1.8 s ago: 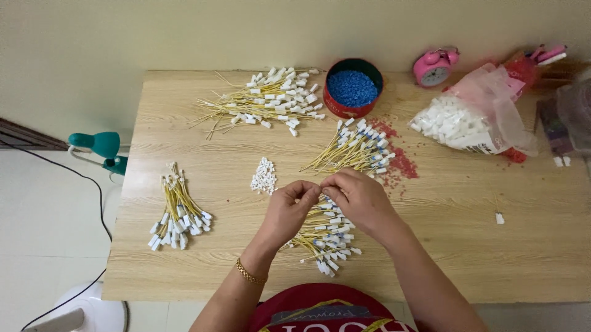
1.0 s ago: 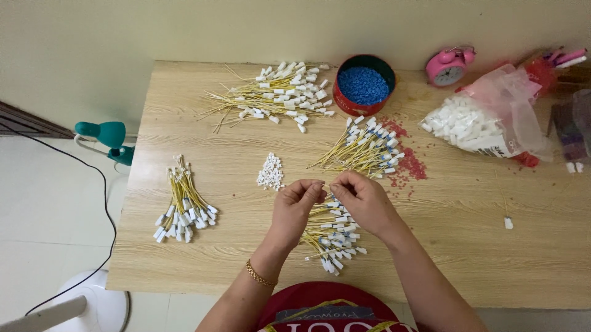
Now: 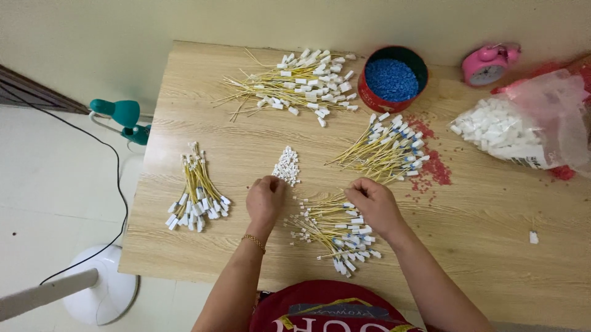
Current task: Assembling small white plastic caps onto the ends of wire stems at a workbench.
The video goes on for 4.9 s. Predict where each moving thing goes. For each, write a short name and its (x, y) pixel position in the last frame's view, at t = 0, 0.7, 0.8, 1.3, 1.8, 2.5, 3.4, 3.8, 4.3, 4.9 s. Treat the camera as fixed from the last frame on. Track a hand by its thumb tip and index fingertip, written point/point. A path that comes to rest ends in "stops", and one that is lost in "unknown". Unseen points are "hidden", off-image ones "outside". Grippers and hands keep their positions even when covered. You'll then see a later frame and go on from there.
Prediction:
yellow wire stem with white connector: (343, 193) (342, 191) (343, 191) (345, 192) (348, 192) (349, 193) (348, 194) (347, 194) (346, 193) (328, 197)
left hand: (283, 183)/(276, 182) (325, 189)/(329, 184) (329, 189)/(334, 185) (334, 189)/(340, 191) (330, 186)/(338, 181) (333, 188)/(342, 187) (333, 187)/(341, 186) (333, 188)/(340, 189) (335, 189)/(342, 191) (300, 198)/(302, 201)
right hand: (347, 191)/(349, 198) (348, 189)/(351, 200) (350, 190)/(352, 199) (350, 193)/(353, 201) (354, 192)/(354, 196) (356, 195)/(357, 198) (352, 198)/(358, 197) (352, 197)/(356, 197) (348, 197)/(353, 196) (388, 183)/(387, 180)

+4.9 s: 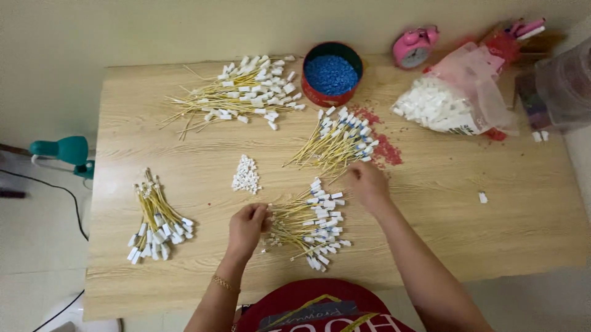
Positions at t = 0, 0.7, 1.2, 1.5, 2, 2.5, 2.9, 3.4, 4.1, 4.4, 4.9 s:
yellow wire stem with white connector: hidden hidden (341, 171) (341, 167) (330, 182) (310, 184) (308, 184) (305, 185) (310, 200) (308, 200) (303, 193)
left hand: (265, 206)/(269, 208) (277, 210)/(277, 207) (292, 205)/(293, 202) (300, 194)/(294, 181) (323, 187)/(325, 188) (304, 189)/(303, 190) (298, 189)/(303, 186) (297, 185)/(301, 185) (251, 199)/(249, 197) (261, 195)/(254, 195) (272, 190)/(275, 186)
right hand: (347, 175)/(347, 173) (367, 162)/(365, 153) (358, 169)/(353, 159) (359, 164)/(357, 156) (348, 181)/(345, 172) (321, 186)/(319, 174) (313, 186)/(315, 182) (310, 188)/(312, 186) (316, 204)/(319, 207) (312, 204)/(315, 207) (307, 194)/(310, 199)

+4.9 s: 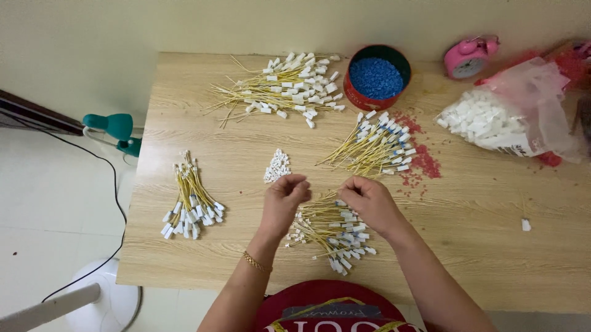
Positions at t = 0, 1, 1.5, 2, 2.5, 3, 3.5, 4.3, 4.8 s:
yellow wire stem with white connector: (335, 192) (343, 188) (343, 189) (343, 190) (342, 191) (342, 192) (340, 194) (324, 203) hidden
left hand: (304, 185)/(306, 182) (326, 188)/(333, 183) (326, 188)/(333, 183) (327, 190)/(335, 186) (328, 191)/(336, 187) (329, 192)/(335, 188) (329, 194)/(335, 190) (299, 217)/(298, 213) (340, 223)/(330, 193)
right hand: (340, 192)/(341, 198) (350, 192)/(351, 195) (349, 194)/(353, 195) (349, 194)/(352, 196) (348, 196)/(352, 196) (345, 197)/(349, 198) (341, 197)/(344, 198) (402, 176)/(405, 166) (406, 183)/(409, 176)

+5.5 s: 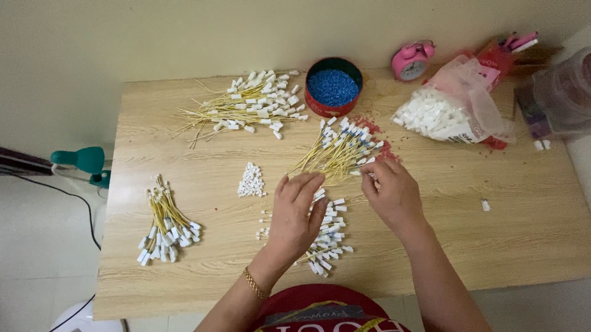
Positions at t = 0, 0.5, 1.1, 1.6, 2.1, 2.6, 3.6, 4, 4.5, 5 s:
yellow wire stem with white connector: (344, 172) (333, 192) (320, 191) (318, 191) (317, 192) (314, 207) (316, 197) (320, 198) stops
left hand: (325, 200)/(323, 176) (329, 197)/(331, 195) (317, 196)/(320, 199) (307, 192)/(315, 189) (309, 193)/(312, 192) (305, 210)/(308, 214) (300, 200)/(300, 200) (311, 203)/(313, 201) (311, 201)/(316, 201) (308, 201)/(313, 196)
right hand: (363, 174)/(364, 171) (341, 197)/(342, 187) (326, 194)/(326, 188) (323, 191)/(325, 194) (323, 194)/(324, 196) (321, 209)/(325, 210) (321, 198)/(325, 203) (322, 199)/(328, 206) stops

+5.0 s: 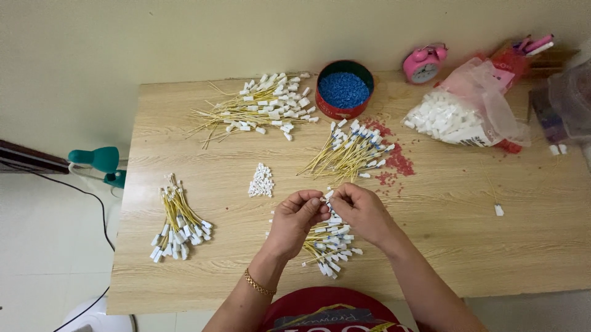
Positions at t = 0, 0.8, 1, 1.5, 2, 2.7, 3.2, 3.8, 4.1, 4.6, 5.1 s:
yellow wire stem with white connector: (329, 199) (327, 200) (327, 202) (319, 208) hidden hidden hidden hidden hidden hidden hidden
yellow wire stem with white connector: hidden hidden hidden hidden hidden (362, 163) (343, 190) (326, 191) (322, 190) (323, 190) (319, 194)
left hand: (314, 200)/(320, 196) (316, 202)/(321, 201) (315, 203)/(321, 202) (303, 213)/(307, 212) (293, 222)/(292, 217) (310, 203)/(307, 192) (340, 193)/(337, 187) (317, 194)/(319, 199) (306, 189)/(315, 189) (312, 195)/(317, 192) (311, 195)/(313, 198)
right hand: (333, 200)/(336, 205) (330, 204)/(333, 206) (328, 204)/(331, 208) (335, 202)/(338, 205) (376, 181)/(378, 174) (374, 161)/(377, 157) (350, 196)/(354, 181) (333, 196)/(335, 186) (330, 193)/(331, 192) (330, 193)/(332, 193) (324, 198)/(326, 197)

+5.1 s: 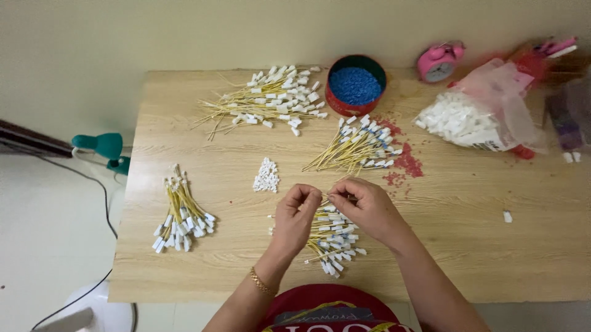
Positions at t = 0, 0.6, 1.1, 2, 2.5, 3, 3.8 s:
yellow wire stem with white connector: (326, 194) (325, 204) (327, 202) (335, 199) stops
left hand: (317, 194)/(320, 197) (272, 198)/(272, 194) (277, 197)/(276, 194) (322, 202)/(326, 196) (322, 202)/(327, 196) stops
right hand: (331, 198)/(332, 197) (329, 206)/(332, 210) (331, 203)/(333, 206) (339, 202)/(342, 203) (340, 204)/(344, 202) (341, 203)/(346, 203) (336, 204)/(337, 205)

